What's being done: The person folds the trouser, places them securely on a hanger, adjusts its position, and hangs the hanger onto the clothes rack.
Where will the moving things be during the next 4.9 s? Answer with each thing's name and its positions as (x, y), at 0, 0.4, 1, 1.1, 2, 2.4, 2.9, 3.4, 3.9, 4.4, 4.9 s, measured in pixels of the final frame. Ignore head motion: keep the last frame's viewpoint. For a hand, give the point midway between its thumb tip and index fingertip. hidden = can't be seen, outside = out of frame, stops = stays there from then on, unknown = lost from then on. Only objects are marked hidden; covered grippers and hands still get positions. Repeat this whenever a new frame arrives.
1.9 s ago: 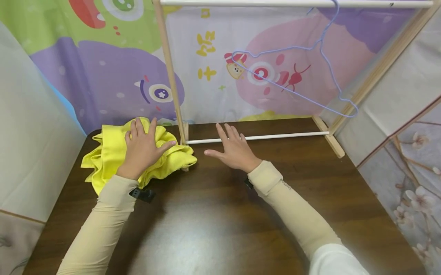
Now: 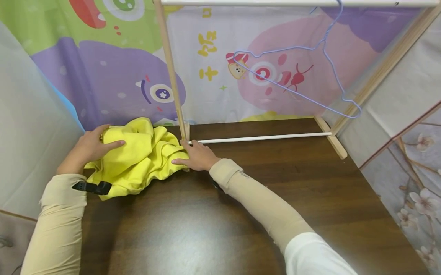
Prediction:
yellow trousers: (138, 158) (137, 159) (137, 159) (137, 159) (136, 158) (134, 159) (128, 163) (124, 168) (128, 173) (137, 174) (157, 180)
left hand: (120, 132) (116, 140) (118, 140) (120, 139) (121, 140) (119, 142) (111, 143) (103, 154) (99, 160) (106, 160) (124, 164)
right hand: (177, 150) (180, 153) (179, 155) (179, 156) (179, 157) (176, 158) (171, 156) (171, 155) (178, 154) (193, 152) (214, 153)

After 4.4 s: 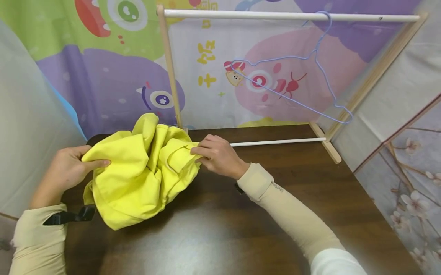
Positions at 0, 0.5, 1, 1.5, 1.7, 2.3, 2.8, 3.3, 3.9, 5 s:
yellow trousers: (141, 172) (162, 176) (185, 180) (204, 180) (209, 182) (214, 187) (212, 187) (214, 185) (215, 186) (227, 190)
left hand: (107, 163) (125, 167) (146, 171) (166, 172) (172, 170) (185, 172) (187, 173) (183, 172) (181, 175) (158, 195)
right hand: (192, 155) (213, 156) (240, 158) (255, 158) (257, 164) (257, 175) (255, 177) (254, 165) (259, 169) (298, 179)

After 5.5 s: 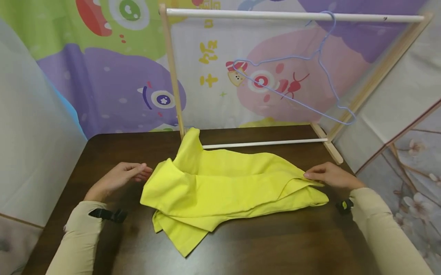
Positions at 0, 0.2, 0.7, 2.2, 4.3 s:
yellow trousers: (229, 191) (229, 191) (229, 191) (227, 198) (219, 198)
left hand: (151, 167) (158, 162) (167, 159) (180, 169) unknown
right hand: (299, 174) (299, 170) (298, 173) (296, 174) (314, 176)

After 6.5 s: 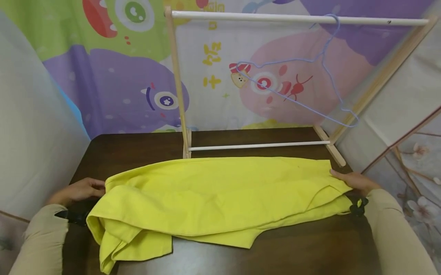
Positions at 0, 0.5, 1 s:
left hand: (115, 189) (109, 179) (105, 179)
right hand: (323, 177) (331, 177) (334, 178)

